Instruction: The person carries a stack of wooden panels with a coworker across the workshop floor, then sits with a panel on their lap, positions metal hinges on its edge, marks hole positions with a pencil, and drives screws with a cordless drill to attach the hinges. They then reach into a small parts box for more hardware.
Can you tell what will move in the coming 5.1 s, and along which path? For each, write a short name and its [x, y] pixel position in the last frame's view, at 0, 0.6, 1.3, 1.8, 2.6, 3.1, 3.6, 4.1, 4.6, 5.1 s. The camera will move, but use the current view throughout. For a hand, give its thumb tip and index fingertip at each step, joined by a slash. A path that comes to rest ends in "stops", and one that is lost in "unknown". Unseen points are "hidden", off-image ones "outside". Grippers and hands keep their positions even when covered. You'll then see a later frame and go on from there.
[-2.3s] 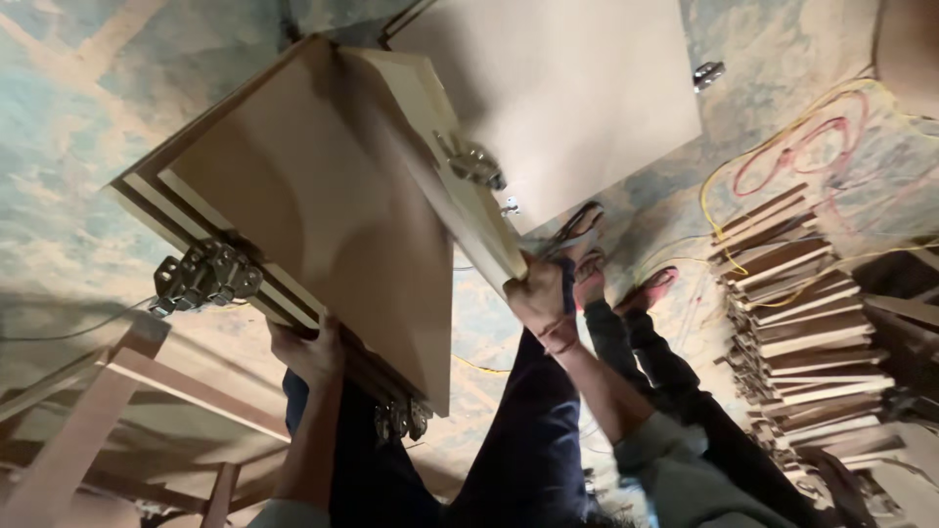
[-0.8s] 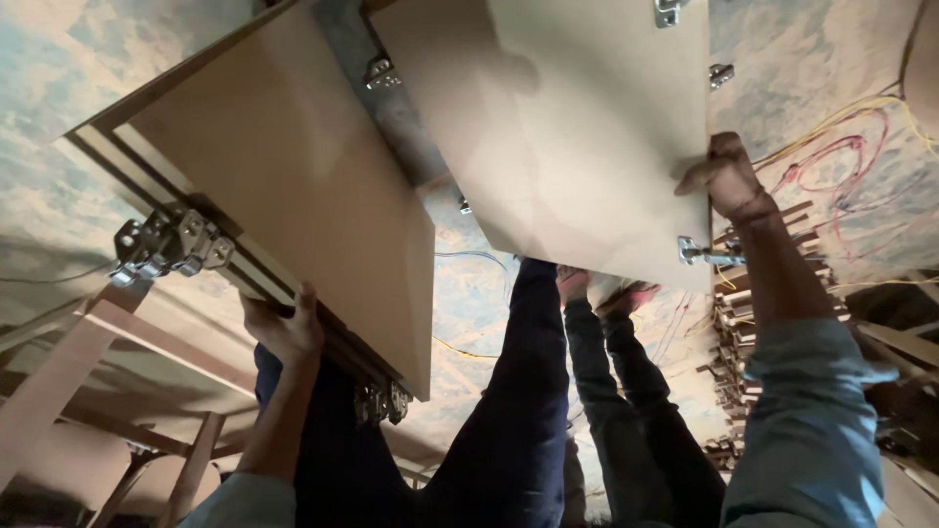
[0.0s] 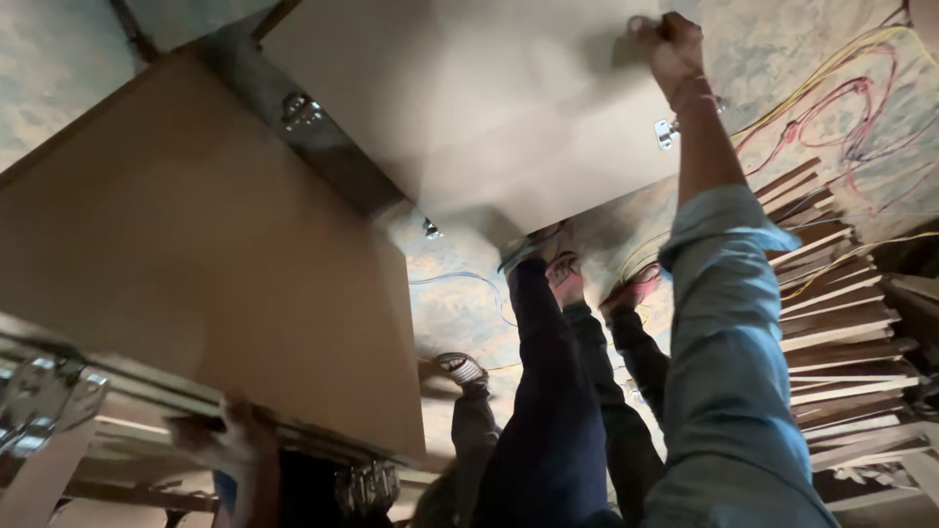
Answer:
wooden panel with metal hinges: [484, 103] [463, 85] [488, 168] [488, 168] [488, 168] [488, 168] [488, 168] [488, 168] hidden hidden
wooden panel with metal hinges: [213, 257] [215, 257] [147, 269] [104, 318] [364, 385] [677, 458] [578, 353] [575, 316] [447, 222] [336, 249]
wooden panel with metal hinges: hidden hidden [99, 346] [126, 322] [167, 287] [160, 296] [144, 312] [178, 296] [150, 271] [157, 279]
left hand: [230, 398]/[203, 389] [225, 395]/[209, 403] [162, 391]/[146, 373] [191, 393]/[150, 370] [149, 388]/[133, 367] [138, 390]/[128, 379] [119, 403]/[93, 375] [118, 391]/[104, 374] [135, 392]/[122, 375] [154, 402]/[145, 387]
right hand: [621, 4]/[629, 19] [567, 12]/outside [292, 404]/[324, 304] [228, 414]/[250, 349] [466, 463]/[459, 437] [602, 501]/[604, 480] [508, 372]/[518, 360] [487, 285]/[495, 276] [405, 192]/[422, 177] [252, 206]/[236, 209]

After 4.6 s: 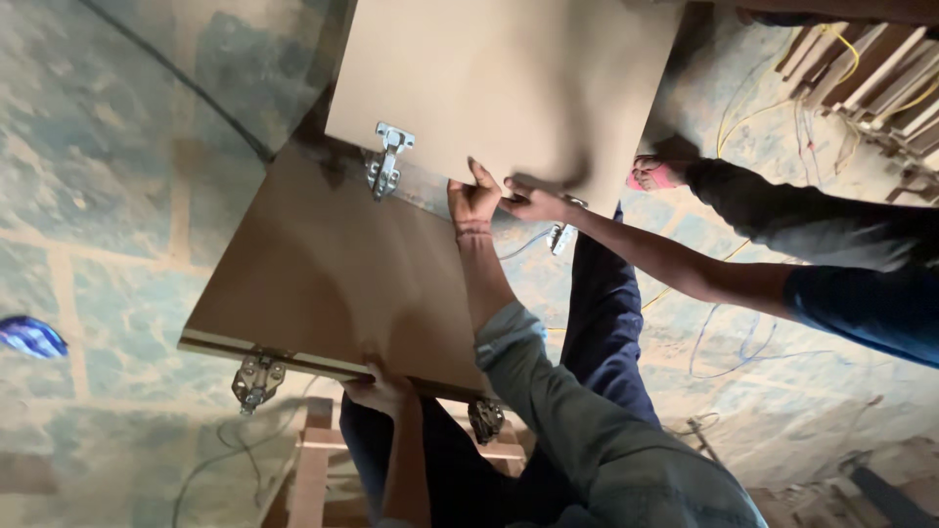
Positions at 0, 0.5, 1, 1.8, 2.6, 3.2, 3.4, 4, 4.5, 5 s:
wooden panel with metal hinges: [499, 88] [443, 121] [443, 121] [443, 121] hidden hidden hidden hidden hidden hidden
wooden panel with metal hinges: [345, 271] [336, 277] [311, 287] [347, 226] [515, 149] [504, 147] [494, 154] [464, 122] [440, 137] [449, 182]
wooden panel with metal hinges: hidden hidden hidden [339, 300] [334, 293] [325, 313] [313, 313] [317, 311] [320, 310] [303, 319]
left hand: [363, 348]/[352, 350] [376, 352]/[367, 354] [359, 361]/[353, 348] [373, 354]/[358, 346] [378, 348]/[359, 342] [365, 362]/[350, 359] [365, 366]/[349, 366] [361, 373]/[345, 371] [359, 375]/[340, 372] [308, 371]/[306, 374]
right hand: [478, 133]/[485, 120] [389, 187]/[381, 195] [417, 396]/[402, 316] [504, 250]/[485, 224] [722, 217]/[735, 237] [685, 146]/[687, 146] [672, 150]/[680, 143] [588, 2]/outside [529, 25]/outside [416, 310]/[420, 332]

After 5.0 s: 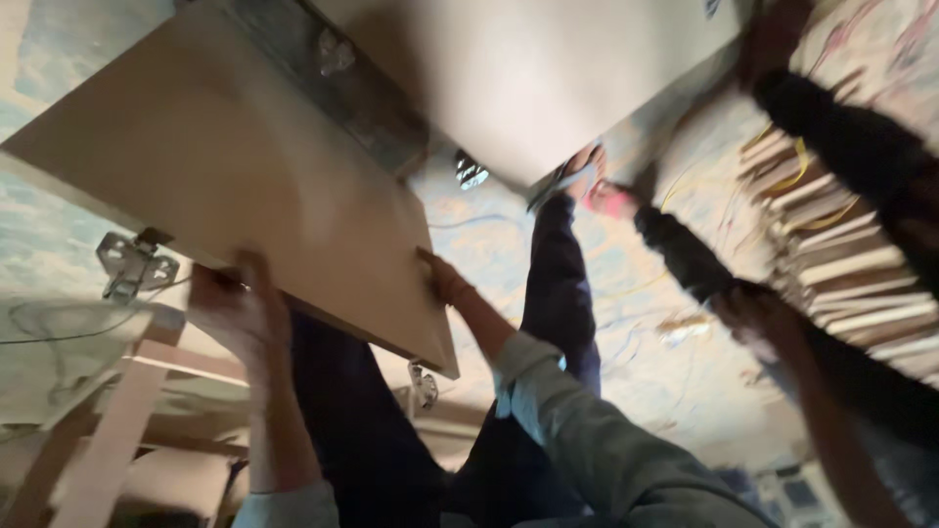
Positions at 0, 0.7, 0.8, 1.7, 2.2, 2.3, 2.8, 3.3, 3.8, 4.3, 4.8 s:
wooden panel with metal hinges: [249, 183] [249, 226] [293, 135] [468, 63] [490, 39] [489, 42] outside stops
left hand: [244, 250]/[236, 253] [148, 382]/[136, 369] [208, 299]/[201, 289] [400, 68]/[396, 102] [401, 27]/[400, 59] [415, 18]/[406, 48] [404, 113]/[401, 120] [386, 180]/[388, 207] [180, 248]/[207, 274] outside unknown
right hand: [393, 223]/[380, 249] [468, 258]/[466, 242] [538, 216]/[539, 211] [664, 77]/[646, 114] [659, 61]/[645, 94] [656, 60]/[642, 99] [513, 114]/[507, 133] [461, 73]/[405, 80] [403, 289]/[405, 276] [339, 465]/[366, 476] unknown

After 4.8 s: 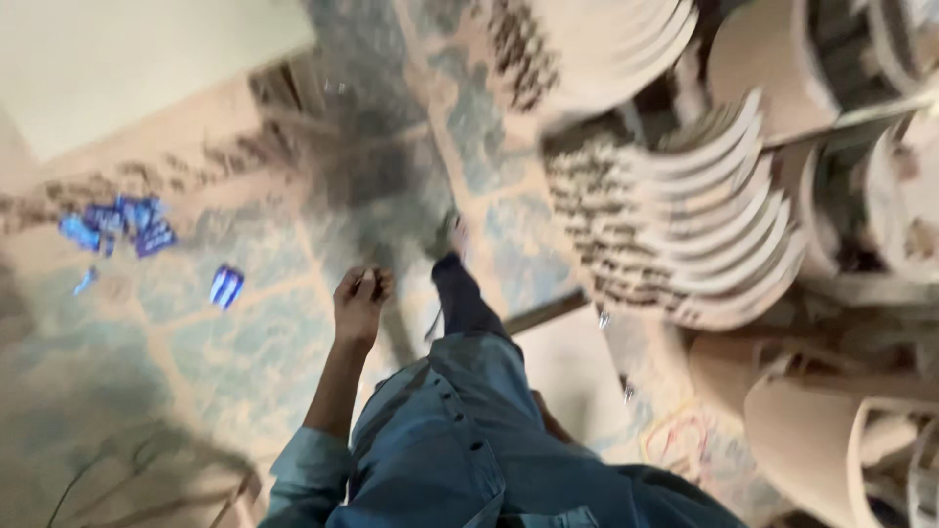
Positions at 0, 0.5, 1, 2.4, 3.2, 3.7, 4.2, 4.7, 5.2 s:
left hand: [367, 267]/[377, 264] [359, 35]/[376, 33] outside outside outside outside outside outside outside
right hand: [507, 377]/[508, 388] [564, 48]/[563, 54] outside outside outside outside outside outside outside

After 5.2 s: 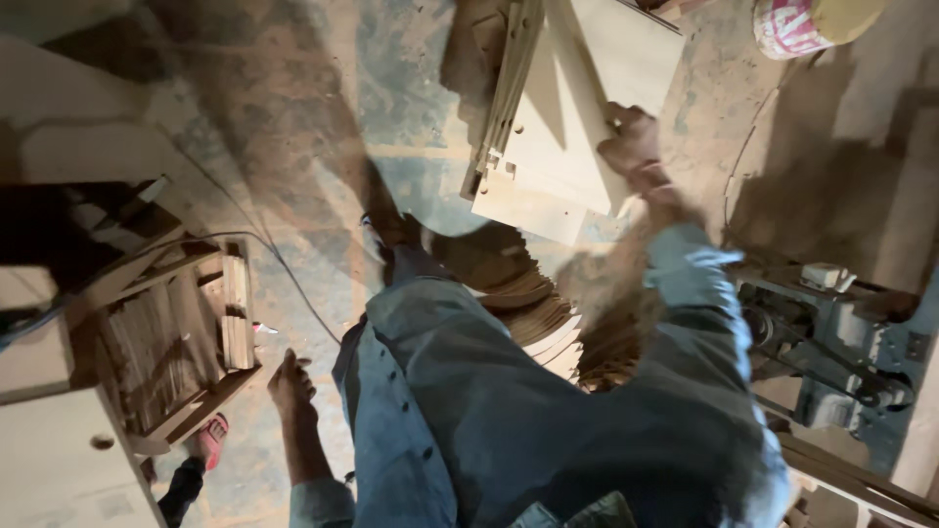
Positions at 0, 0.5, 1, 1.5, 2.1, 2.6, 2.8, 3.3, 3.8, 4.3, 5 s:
plain wooden panel with drilled holes: [587, 95] [601, 72] [567, 89] hidden hidden hidden hidden hidden hidden hidden hidden
wooden marking jig: hidden hidden hidden hidden hidden hidden hidden outside outside [80, 409] [180, 489]
left hand: [289, 343]/[307, 357] [290, 359]/[306, 369] [301, 358]/[310, 356] [255, 462]/[258, 459] outside [74, 524]/[83, 513] outside/[46, 527] outside outside [23, 486]/[36, 481] outside
right hand: [607, 139]/[601, 111] [548, 195]/[560, 149] [469, 164]/[477, 141] [135, 314]/[114, 308] outside [45, 284]/outside outside outside outside outside outside

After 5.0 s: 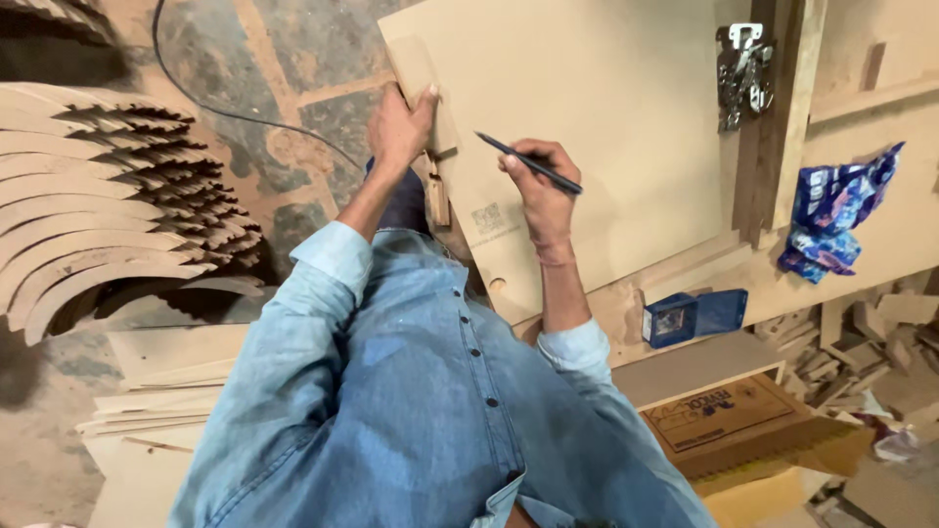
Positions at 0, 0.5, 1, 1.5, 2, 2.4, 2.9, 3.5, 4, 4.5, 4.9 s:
wooden marking jig: [420, 103] [421, 106] [420, 101] [481, 270] [479, 269] [469, 279] [468, 281] [456, 267] [675, 266] [706, 261] hidden
black pencil: [528, 163] [459, 87] [500, 133] [559, 336] [541, 320] [539, 317] [527, 303] [566, 338] [663, 287] [690, 272] hidden
left hand: [433, 91]/[404, 94] [438, 123]/[399, 102] [435, 119]/[405, 106] [496, 286]/[483, 269] [500, 297]/[484, 291] [494, 301]/[467, 288] [495, 304]/[470, 292] [474, 277]/[470, 271] [493, 207]/[490, 195] [422, 70]/[417, 72] [516, 173]/[545, 162]
right hand: [511, 156]/[519, 147] [448, 85]/[447, 73] [484, 125]/[486, 118] [547, 324]/[549, 319] [530, 306]/[531, 303] [528, 305]/[532, 299] [517, 296]/[519, 289] [546, 332]/[561, 311] [649, 269]/[689, 279] [691, 249]/[717, 274] [567, 328]/[578, 332]

